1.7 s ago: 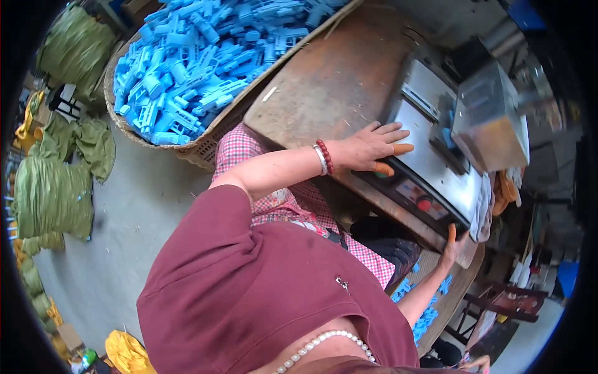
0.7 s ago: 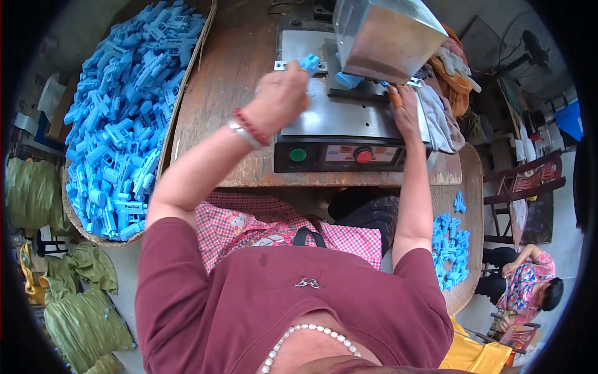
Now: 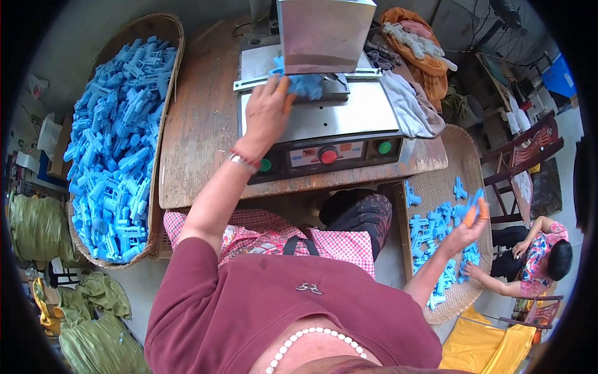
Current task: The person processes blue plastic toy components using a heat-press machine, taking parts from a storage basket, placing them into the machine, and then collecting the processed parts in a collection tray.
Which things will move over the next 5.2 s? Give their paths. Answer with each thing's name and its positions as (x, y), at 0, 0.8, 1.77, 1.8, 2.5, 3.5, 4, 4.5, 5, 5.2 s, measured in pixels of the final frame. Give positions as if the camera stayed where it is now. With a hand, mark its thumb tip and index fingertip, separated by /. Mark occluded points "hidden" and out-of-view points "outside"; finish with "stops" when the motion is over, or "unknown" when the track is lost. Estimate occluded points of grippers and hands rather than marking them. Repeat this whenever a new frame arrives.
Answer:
blue plastic toy gun: (299, 82) hidden (332, 80) (341, 81) hidden hidden hidden hidden hidden hidden
blue plastic toy gun: hidden hidden (256, 183) (253, 184) (287, 112) (309, 81) (293, 75) (293, 75) (293, 75) (307, 82)
left hand: (291, 99)/(288, 82) (166, 145)/(166, 132) (272, 148)/(265, 124) (272, 146)/(265, 125) (264, 138)/(264, 123) (307, 97)/(297, 74) (267, 157)/(262, 122) (165, 153)/(165, 156) (236, 117)/(260, 97) (262, 106)/(272, 86)
right hand: (471, 206)/(479, 198) (408, 141)/(419, 132) (353, 74)/(360, 69) (367, 75)/(374, 70) (287, 128)/(280, 127) (390, 147)/(405, 138) (397, 139)/(409, 126) (407, 142)/(417, 131) (363, 87)/(363, 78) (335, 79)/(337, 69)

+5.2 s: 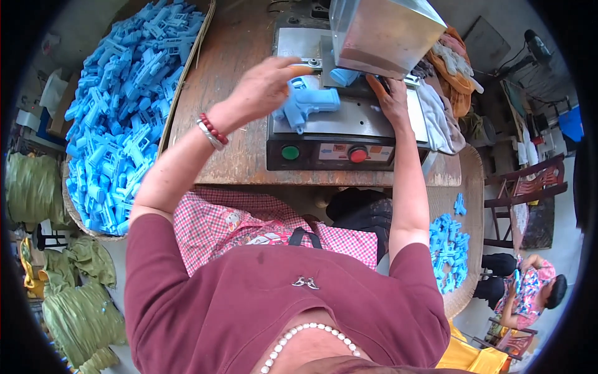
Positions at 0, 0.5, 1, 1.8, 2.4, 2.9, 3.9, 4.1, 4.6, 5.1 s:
blue plastic toy gun: (349, 76) (501, 210) hidden hidden hidden hidden hidden hidden hidden hidden
blue plastic toy gun: (303, 103) (298, 104) (357, 71) (352, 76) (349, 80) (479, 229) hidden hidden hidden hidden
blue plastic toy gun: hidden hidden hidden hidden (306, 87) (333, 83) (350, 68) (354, 70) (367, 77) (380, 86)
blue plastic toy gun: hidden hidden hidden hidden hidden hidden hidden hidden (150, 107) (302, 75)
left hand: (299, 91)/(314, 71) (281, 122)/(281, 92) (342, 74)/(341, 60) (155, 171)/(149, 153) (292, 112)/(288, 76) (321, 94)/(316, 71) (303, 147)/(307, 110) (226, 126)/(224, 102) (151, 136)/(143, 117) (294, 101)/(291, 80)
right hand: (374, 79)/(377, 69) (472, 172)/(486, 170) (411, 144)/(418, 137) (427, 152)/(440, 142) (379, 80)/(381, 71) (470, 219)/(478, 213) (415, 152)/(431, 143) (419, 151)/(431, 141) (425, 122)/(428, 113) (406, 83)/(416, 77)

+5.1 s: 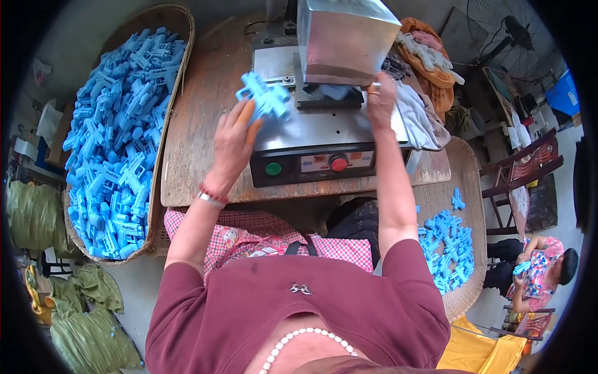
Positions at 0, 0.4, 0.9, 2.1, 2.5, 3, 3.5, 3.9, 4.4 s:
blue plastic toy gun: (264, 95) (313, 85) hidden (450, 156) hidden hidden hidden hidden hidden
blue plastic toy gun: hidden hidden hidden (278, 84) (316, 85) (315, 85) (314, 85) (314, 85) hidden
blue plastic toy gun: hidden hidden hidden hidden hidden hidden (213, 91) (270, 98) (327, 85)
left hand: (261, 121)/(255, 103) (303, 103)/(296, 78) (159, 156)/(151, 148) (275, 106)/(269, 85) (308, 109)/(302, 84) (149, 118)/(144, 105) (177, 99)/(180, 91) (268, 129)/(253, 99) (316, 88)/(311, 74)
right hand: (369, 82)/(377, 74) (412, 145)/(425, 134) (409, 150)/(421, 142) (468, 157)/(478, 152) (402, 159)/(418, 147) (407, 155)/(420, 143) (389, 115)/(391, 105) (336, 79)/(340, 71) (443, 170)/(455, 161)

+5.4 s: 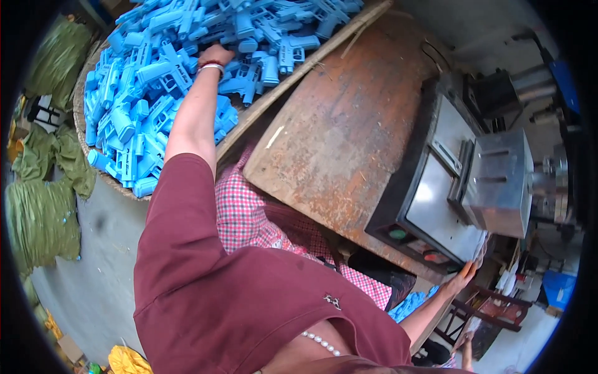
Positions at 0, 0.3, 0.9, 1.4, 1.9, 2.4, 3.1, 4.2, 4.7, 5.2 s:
blue plastic toy gun: (456, 166) (455, 163) (493, 281) hidden hidden hidden hidden hidden hidden hidden
blue plastic toy gun: hidden (299, 68) (461, 203) (472, 198) hidden hidden (474, 201) hidden hidden hidden
blue plastic toy gun: hidden hidden hidden hidden hidden (279, 84) (464, 209) (477, 195) hidden hidden
left hand: (233, 55)/(217, 45) (305, 81)/(282, 41) (435, 206)/(456, 196) (419, 222)/(443, 198) (249, 77)/(233, 78) (265, 99)/(259, 79) (424, 198)/(440, 181) (375, 193)/(393, 152) (282, 97)/(293, 74) (414, 171)/(438, 164)
right hand: (470, 264)/(474, 262) (475, 228)/(480, 220) (489, 301)/(494, 301) (445, 255)/(458, 249) (452, 271)/(460, 269) (475, 220)/(480, 210) (478, 188)/(483, 185) (454, 261)/(463, 256) (455, 261)/(462, 256) (472, 225)/(476, 216)

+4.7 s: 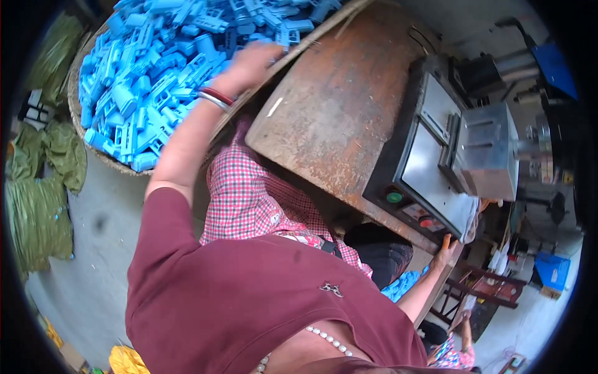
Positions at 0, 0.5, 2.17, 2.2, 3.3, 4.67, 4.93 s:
blue plastic toy gun: hidden hidden outside outside (451, 154) (444, 142) (479, 263)
left hand: (274, 75)/(284, 54) (405, 135)/(426, 127) (215, 4)/outside (221, 3)/outside (441, 166)/(454, 147) (410, 161)/(420, 139) (402, 162)/(412, 143)
right hand: (449, 232)/(455, 229) (463, 194)/(466, 186) (455, 241)/(462, 238) (459, 239)/(465, 238) (455, 241)/(465, 238) (468, 165)/(474, 164) (482, 286)/(489, 288)

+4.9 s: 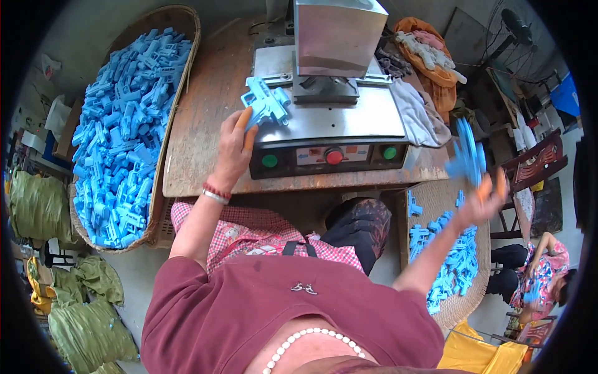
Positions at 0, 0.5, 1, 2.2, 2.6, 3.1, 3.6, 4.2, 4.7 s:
blue plastic toy gun: (265, 101) (321, 83) hidden (361, 82) (433, 107) hidden hidden hidden hidden
blue plastic toy gun: hidden hidden hidden (281, 85) (327, 82) (313, 77) hidden hidden (472, 155)
blue plastic toy gun: hidden hidden hidden hidden hidden hidden hidden (273, 98) (319, 82)
left hand: (256, 131)/(251, 112) (311, 102)/(306, 79) (153, 122)/(140, 111) (277, 108)/(276, 86) (314, 89)/(314, 78) (282, 157)/(280, 120) (160, 128)/(148, 128) (258, 112)/(251, 98) (309, 87)/(309, 77)
right hand: (490, 176)/(500, 171) (401, 156)/(417, 143) (415, 157)/(423, 149) (383, 93)/(396, 81) (429, 121)/(441, 110) (395, 150)/(418, 135) (420, 161)/(435, 154) (368, 95)/(366, 88) (480, 172)/(489, 165)

